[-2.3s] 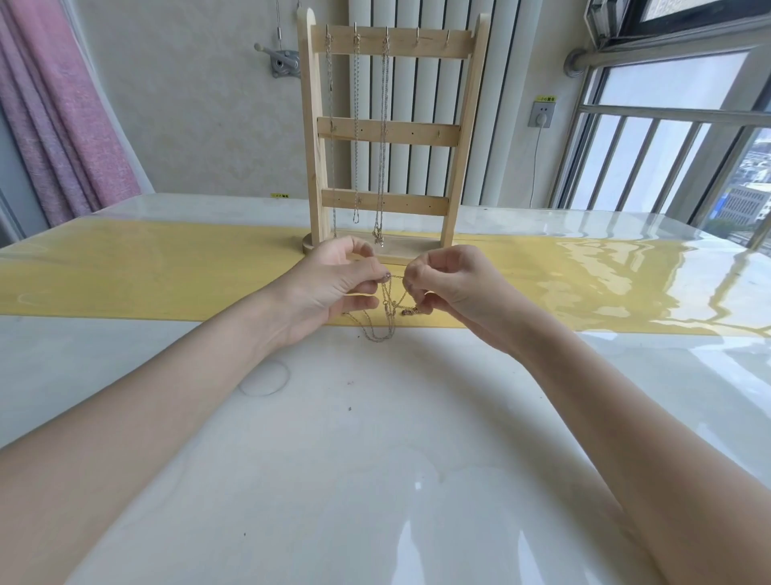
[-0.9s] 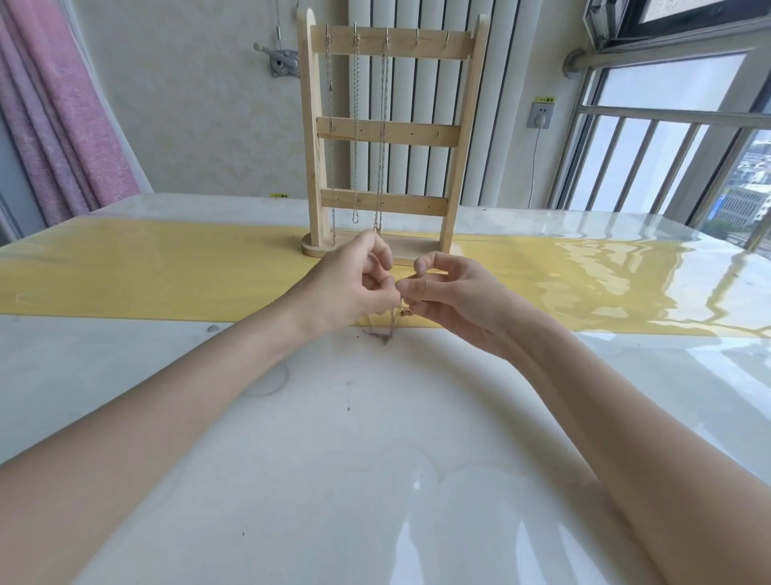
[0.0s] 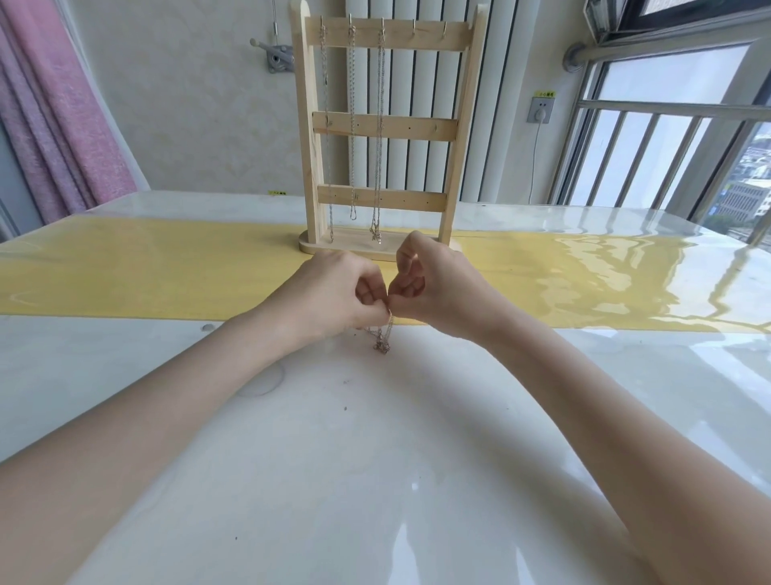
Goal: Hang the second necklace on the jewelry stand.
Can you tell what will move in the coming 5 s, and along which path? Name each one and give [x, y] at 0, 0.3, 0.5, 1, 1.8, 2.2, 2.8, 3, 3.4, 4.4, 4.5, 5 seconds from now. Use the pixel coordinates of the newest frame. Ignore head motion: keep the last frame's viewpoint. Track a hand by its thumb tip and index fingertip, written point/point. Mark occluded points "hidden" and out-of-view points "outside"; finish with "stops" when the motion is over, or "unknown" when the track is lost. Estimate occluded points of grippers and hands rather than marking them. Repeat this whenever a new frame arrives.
thin silver chain necklace with pendant: [385, 330] [385, 329] [392, 319] [391, 317] [393, 340] [391, 323] [382, 306] [385, 306] [391, 304] [383, 280] [384, 280] [393, 276]
left hand: [382, 311]/[387, 310] [379, 300]/[385, 307] [388, 284]/[393, 294] [394, 294]/[379, 274] [387, 335]/[381, 306] [385, 315]/[392, 298] [388, 276]/[390, 281] [392, 277]/[390, 285] [394, 296]/[383, 305] [383, 248]/[381, 251] [384, 246]/[382, 253] [401, 261]/[400, 266]
right hand: [387, 304]/[400, 277] [392, 313]/[400, 287] [393, 294]/[413, 268] [393, 290]/[417, 260] [400, 333]/[398, 298] [394, 311]/[393, 288] [383, 291]/[392, 300] [392, 291]/[414, 291] [404, 278]/[421, 287] [418, 240]/[427, 243] [421, 234]/[432, 239] [417, 225]/[433, 236]

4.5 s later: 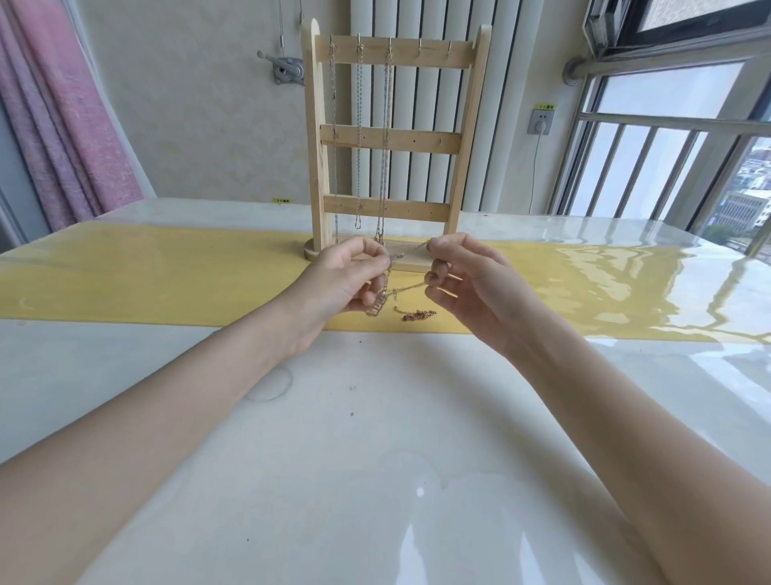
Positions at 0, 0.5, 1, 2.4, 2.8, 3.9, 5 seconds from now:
thin silver chain necklace with pendant: [390, 288] [399, 285] [390, 299] [398, 316] [405, 329] [404, 323] [404, 310]
left hand: [391, 255]/[389, 262] [407, 270]/[406, 275] [389, 260]/[389, 267] [402, 275]/[390, 267] [400, 295]/[398, 291] [399, 290]/[389, 285] [408, 285]/[407, 282]
right hand: [426, 245]/[437, 250] [423, 236]/[439, 247] [397, 286]/[389, 289] [398, 282]/[402, 295] [394, 283]/[410, 299] [405, 298]/[411, 284] [408, 270]/[409, 281]

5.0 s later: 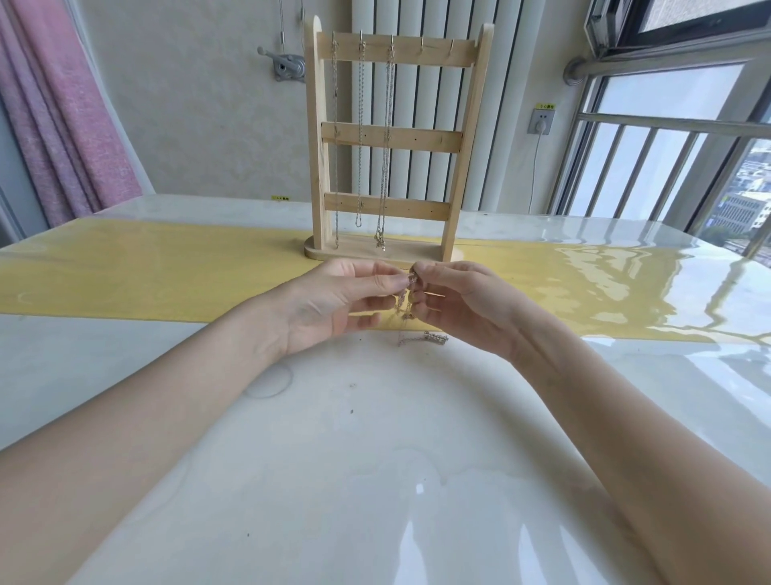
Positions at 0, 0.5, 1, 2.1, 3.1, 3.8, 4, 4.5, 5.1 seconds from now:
thin silver chain necklace with pendant: [405, 308] [401, 306] [391, 297] [405, 304] [400, 321] [411, 314] [407, 311] [409, 343] [402, 324]
left hand: [409, 283]/[407, 280] [399, 281]/[386, 276] [385, 282]/[393, 277] [396, 272]/[399, 273] [401, 293]/[398, 293] [394, 280]/[390, 287] [410, 284]/[407, 285] [415, 327]/[398, 324] [407, 300]/[402, 297]
right hand: [409, 268]/[409, 279] [401, 282]/[393, 287] [400, 283]/[407, 289] [398, 286]/[403, 288] [398, 290]/[403, 295] [410, 278]/[417, 287] [405, 282]/[409, 298] [397, 320]/[403, 329] [404, 292]/[402, 303]

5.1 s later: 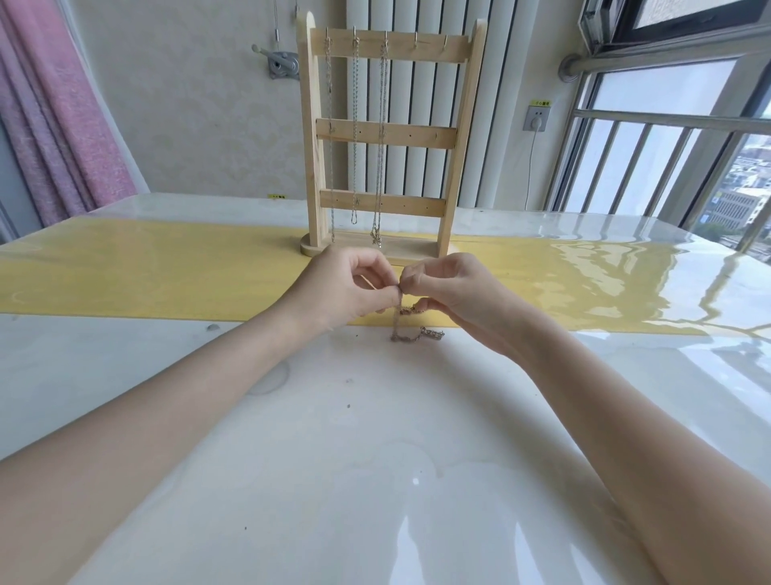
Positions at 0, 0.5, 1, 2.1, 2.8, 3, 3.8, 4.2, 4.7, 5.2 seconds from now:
thin silver chain necklace with pendant: [398, 320] [400, 310] [389, 318] [387, 323] [395, 335] [383, 321] [388, 293] [399, 302] [396, 287] [407, 300]
left hand: [402, 296]/[397, 293] [402, 279]/[395, 292] [388, 273]/[387, 288] [387, 290]/[388, 297] [388, 336]/[390, 337] [385, 291]/[384, 294] [381, 254]/[373, 250] [386, 254]/[383, 250] [369, 236]/[375, 229] [409, 282]/[419, 275]
right hand: [399, 288]/[398, 299] [397, 274]/[402, 286] [386, 278]/[395, 284] [388, 285]/[392, 291] [405, 336]/[399, 336] [390, 331]/[398, 327] [387, 279]/[384, 291] [401, 258]/[402, 268] [427, 232]/[425, 237] [415, 229]/[417, 234]

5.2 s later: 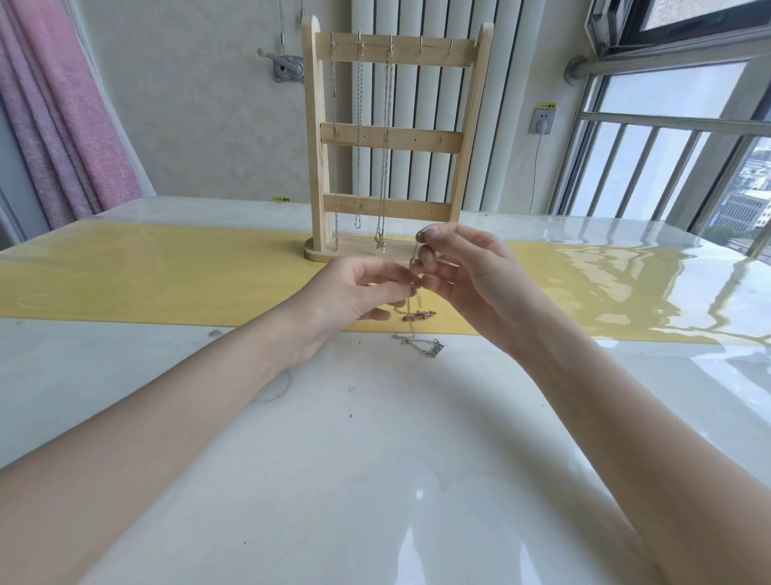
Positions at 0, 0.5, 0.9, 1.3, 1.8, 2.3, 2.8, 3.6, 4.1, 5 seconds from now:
thin silver chain necklace with pendant: [411, 308] [403, 309] [388, 318] [390, 319] [391, 323] [397, 320] [405, 319] [409, 321] [401, 320] [396, 324]
left hand: [413, 289]/[423, 282] [410, 281]/[410, 278] [395, 268]/[396, 278] [397, 283]/[393, 288] [390, 277]/[384, 282] [393, 266]/[398, 275] [405, 277]/[405, 273] [386, 262]/[380, 259] [398, 284]/[392, 269] [397, 279]/[383, 269]
right hand: [420, 235]/[422, 240] [436, 241]/[433, 246] [398, 281]/[397, 285] [397, 284]/[395, 291] [393, 284]/[402, 292] [395, 283]/[408, 286] [407, 270]/[407, 284] [408, 277]/[407, 294] [399, 291]/[402, 302] [394, 293]/[401, 302]

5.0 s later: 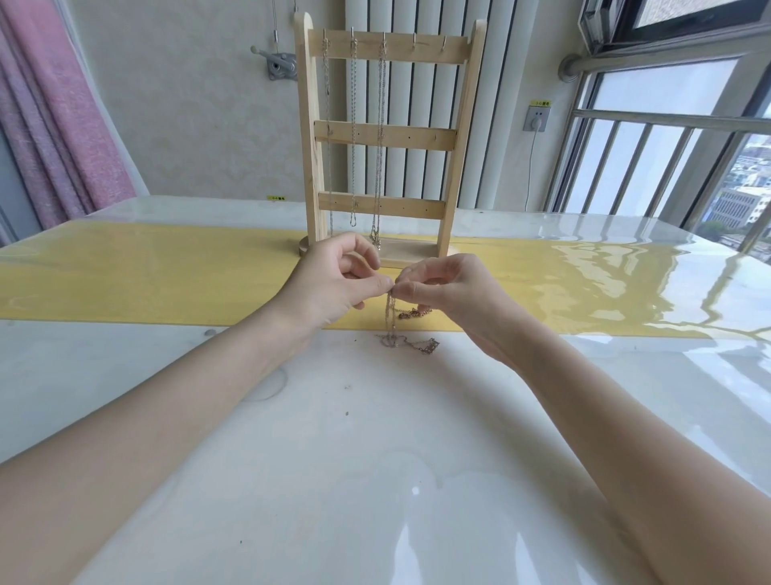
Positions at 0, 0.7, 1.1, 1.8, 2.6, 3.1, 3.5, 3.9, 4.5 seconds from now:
thin silver chain necklace with pendant: [392, 322] [396, 309] [391, 312] [414, 313] [410, 311] [413, 324] [397, 324] [398, 346] [389, 337]
left hand: [392, 277]/[378, 267] [357, 253]/[346, 245] [378, 270]/[378, 262] [415, 321]/[418, 316] [418, 310]/[410, 302] [414, 297]/[418, 299] [402, 289]/[406, 295] [393, 336]/[392, 345] [394, 308]/[395, 315]
right hand: [389, 291]/[396, 300] [399, 299]/[404, 306] [398, 282]/[407, 291] [405, 253]/[409, 255] [402, 257]/[406, 264] [404, 269]/[394, 288] [404, 287]/[401, 290] [395, 329]/[394, 331] [397, 307]/[402, 313]

